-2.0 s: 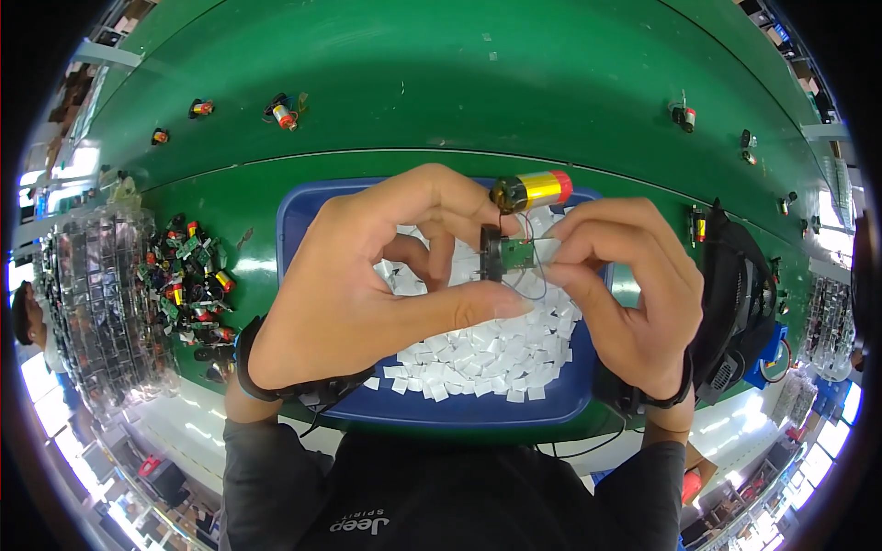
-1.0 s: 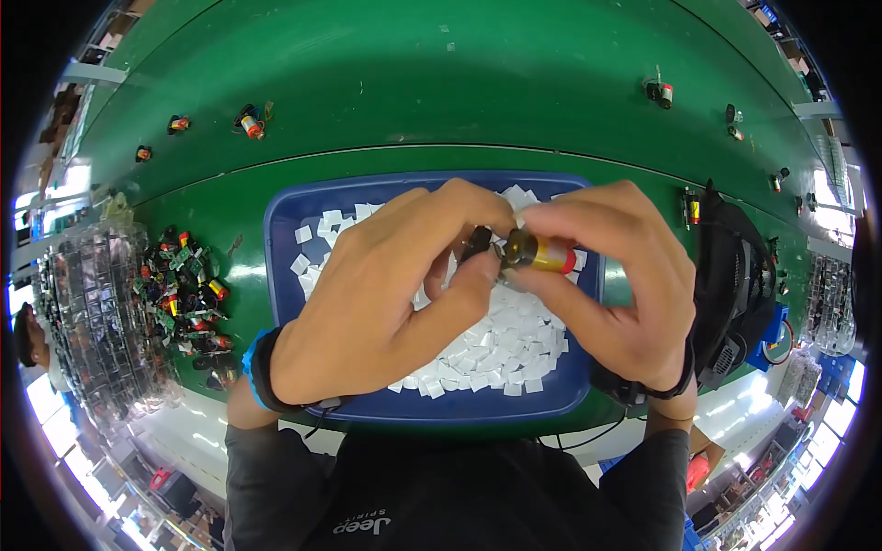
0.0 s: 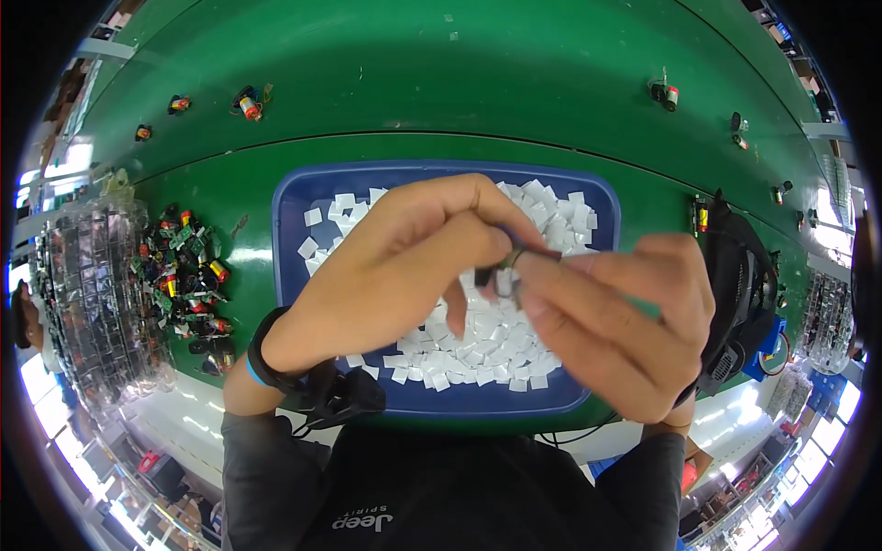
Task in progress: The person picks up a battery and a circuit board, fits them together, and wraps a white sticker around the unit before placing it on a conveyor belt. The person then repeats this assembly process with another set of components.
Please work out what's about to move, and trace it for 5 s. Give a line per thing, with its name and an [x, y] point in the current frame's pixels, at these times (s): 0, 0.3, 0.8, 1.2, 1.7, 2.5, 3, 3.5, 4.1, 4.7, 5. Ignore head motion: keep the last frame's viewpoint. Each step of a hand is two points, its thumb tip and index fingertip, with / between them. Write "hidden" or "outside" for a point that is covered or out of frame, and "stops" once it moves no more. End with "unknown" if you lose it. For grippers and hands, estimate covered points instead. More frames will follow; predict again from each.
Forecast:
battery and circuit board assembly: [507, 273] [530, 265] [528, 261] [530, 229] [566, 262] [399, 80] [248, 90] stops
battery and circuit board assembly: hidden hidden hidden hidden hidden hidden hidden [416, 295] [576, 268] [563, 249] [575, 255]
left hand: [497, 229]/[525, 250] [509, 241]/[537, 250] [504, 303]/[546, 249] [514, 270]/[527, 194] [526, 283]/[554, 210] [418, 91]/[399, 81] [187, 258]/[178, 234] [382, 306]/[394, 272] [522, 318]/[519, 226] [509, 321]/[524, 244] [518, 312]/[533, 237]
right hand: [544, 300]/[546, 297] [549, 310]/[550, 307] [561, 291]/[558, 275] [575, 283]/[609, 243] [579, 291]/[573, 260] [535, 313]/[543, 253] [600, 327]/[605, 257] [515, 370]/[525, 331] [605, 321]/[621, 310] [585, 303]/[612, 288] [614, 289]/[635, 263]

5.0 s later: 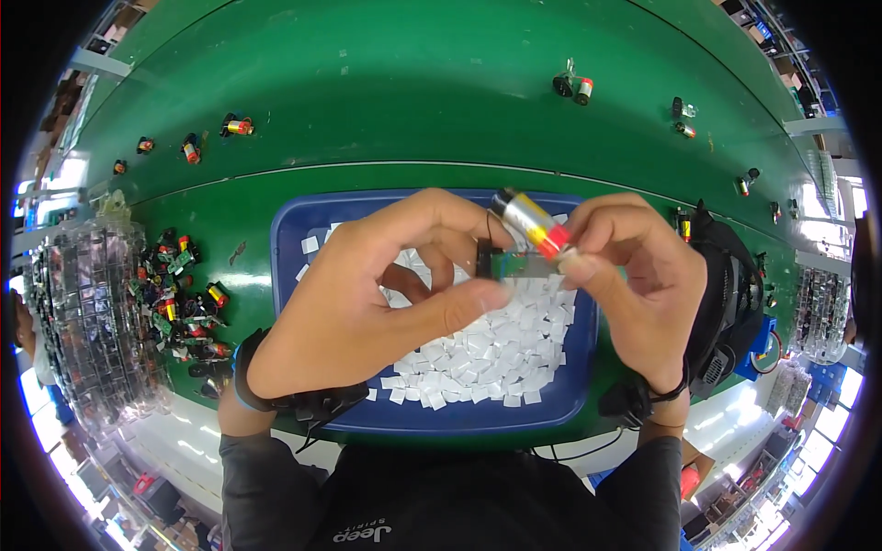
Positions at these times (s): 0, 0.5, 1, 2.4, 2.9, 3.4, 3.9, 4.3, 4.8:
battery and circuit board assembly: [524, 244] [540, 261] [575, 259] [632, 290] [604, 273] [640, 282] [664, 282] [671, 295] [655, 273]
left hand: [482, 295]/[489, 233] [510, 320]/[519, 250] [528, 324]/[551, 240] [574, 271]/[590, 261] [560, 316]/[594, 259] [585, 309]/[607, 251] [605, 306]/[634, 243] [608, 310]/[644, 259] [594, 279]/[636, 253]
right hand: [561, 269]/[575, 245] [551, 288]/[572, 271] [571, 258]/[595, 252] [614, 310]/[634, 303] [612, 311]/[617, 295] [629, 307]/[649, 295] [624, 315]/[652, 283] [638, 315]/[651, 293] [623, 283]/[631, 275]

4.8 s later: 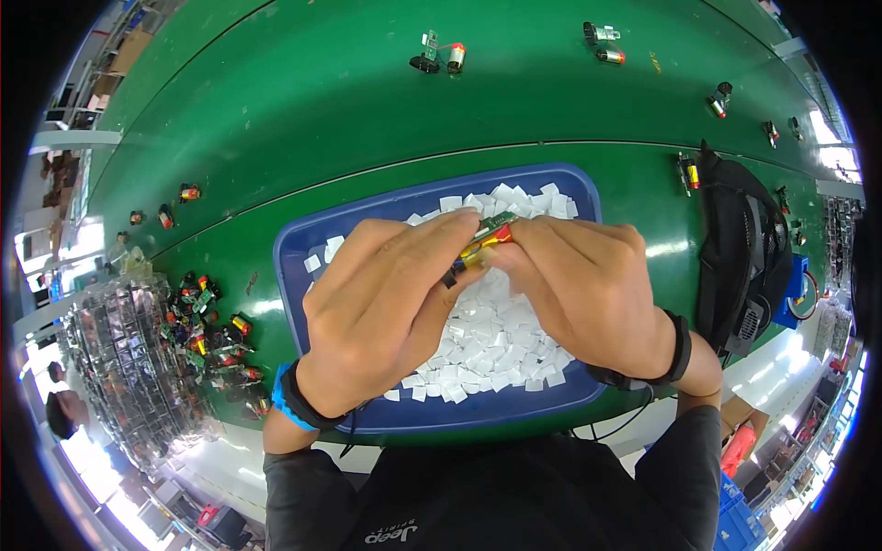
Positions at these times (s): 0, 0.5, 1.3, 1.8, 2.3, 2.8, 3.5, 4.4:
battery and circuit board assembly: [481, 245] [365, 129] [285, 148] stops
battery and circuit board assembly: [438, 56] [438, 56] [487, 222] [501, 216] [490, 202] [501, 201] [511, 205] [536, 235]
left hand: [454, 263]/[470, 224] [378, 142]/[365, 132] [473, 251]/[483, 194] [477, 271]/[478, 215] [482, 245]/[478, 220] [480, 234]/[484, 202] [496, 250]/[489, 220] [515, 273]/[522, 229]
right hand: [496, 259]/[509, 248] [496, 114]/[482, 88] [530, 243]/[519, 237] [541, 253]/[529, 239] [534, 231]/[530, 220] [533, 242]/[535, 225] [550, 241]/[550, 232] [562, 241]/[555, 187]

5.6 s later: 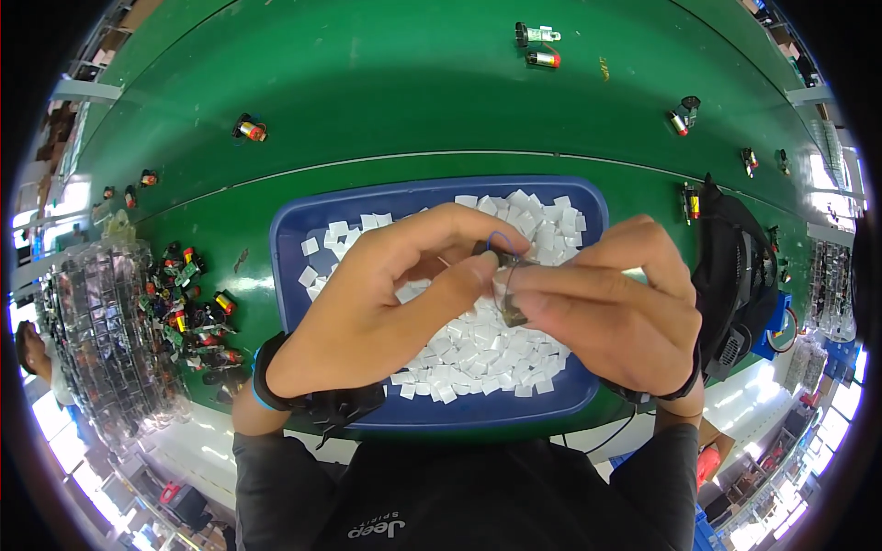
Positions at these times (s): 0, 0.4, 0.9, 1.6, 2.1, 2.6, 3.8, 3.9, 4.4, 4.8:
battery and circuit board assembly: [506, 280] [502, 263] [564, 239] [599, 262] [559, 124] hidden [365, 74] stops
battery and circuit board assembly: [539, 45] [539, 45] [539, 45] [539, 45] [539, 45] [510, 53] [602, 240] [611, 242] [597, 236] [596, 235]
left hand: [479, 269]/[508, 243] [490, 301]/[519, 252] [525, 273]/[523, 199] [525, 286]/[558, 227] [512, 144]/[498, 129] [504, 48]/[491, 31] [574, 263]/[582, 248] [581, 264]/[593, 244] [587, 275]/[581, 257] [574, 303]/[570, 245]
right hand: [534, 309]/[534, 296] [559, 293]/[537, 274] [554, 309]/[598, 257] [572, 286]/[567, 245] [637, 263]/[623, 209] unknown

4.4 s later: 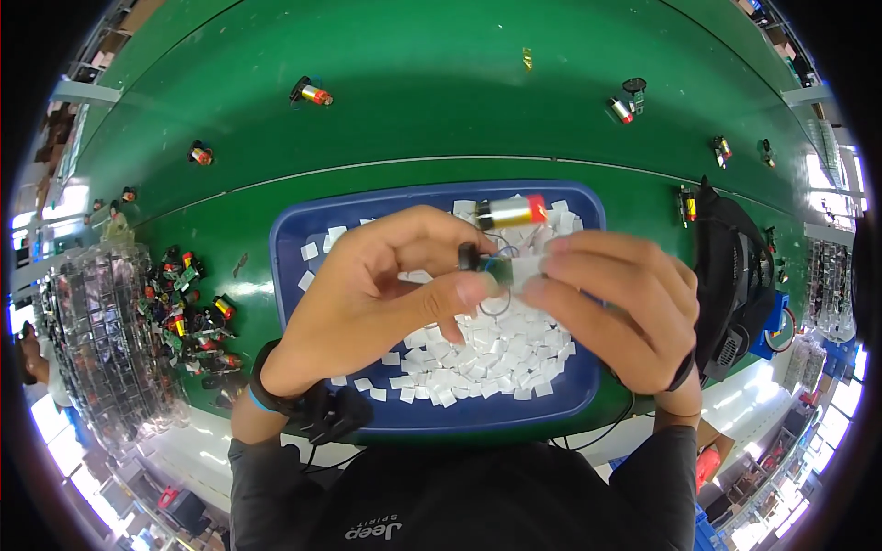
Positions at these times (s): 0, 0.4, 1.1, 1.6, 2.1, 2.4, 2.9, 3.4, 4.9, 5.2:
battery and circuit board assembly: [502, 241] [508, 240] [521, 288] [519, 315] [537, 297] [527, 282] [560, 261] [595, 267] [632, 257] [638, 268]
left hand: [480, 282]/[488, 263] [486, 310]/[479, 251] [479, 301]/[480, 280] [489, 316]/[511, 303] [512, 312]/[536, 281] [521, 321]/[540, 272] [540, 298]/[547, 222] [554, 310]/[571, 231] [564, 281]/[596, 232] [570, 283]/[600, 241]
right hand: [545, 297]/[546, 290] [565, 254]/[571, 216] [542, 301]/[537, 261] [546, 320]/[556, 309] [560, 310]/[584, 307] [565, 292]/[572, 292] [574, 321]/[611, 270] [578, 306]/[605, 266] [615, 271]/[640, 247] [619, 292]/[646, 270]

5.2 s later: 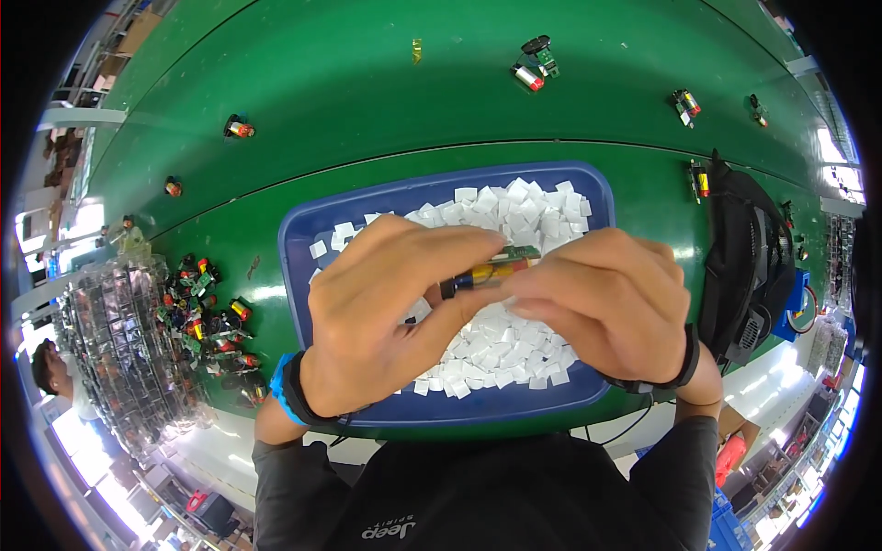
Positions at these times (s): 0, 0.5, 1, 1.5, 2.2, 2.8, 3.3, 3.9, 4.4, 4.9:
battery and circuit board assembly: [489, 271] [381, 113] [339, 111] stops
battery and circuit board assembly: [535, 65] [530, 80] [494, 235] [521, 257] [520, 259] [532, 225] [519, 228] [527, 247] [534, 246] [538, 231]
left hand: [471, 283]/[488, 238] [397, 118]/[379, 98] [481, 250]/[479, 174] [483, 318]/[510, 298] [485, 306]/[511, 286] [474, 269]/[514, 283] [508, 270]/[514, 220] [516, 301]/[524, 243] [515, 291]/[530, 238] [519, 260]/[525, 222]
right hand: [522, 292]/[533, 269] [556, 80]/[560, 69] [555, 258]/[537, 237] [569, 295]/[558, 292] [565, 305]/[570, 305] [562, 258]/[568, 224] [549, 268]/[554, 247] [550, 275]/[557, 245] [555, 246]/[568, 235] [556, 260]/[548, 175]

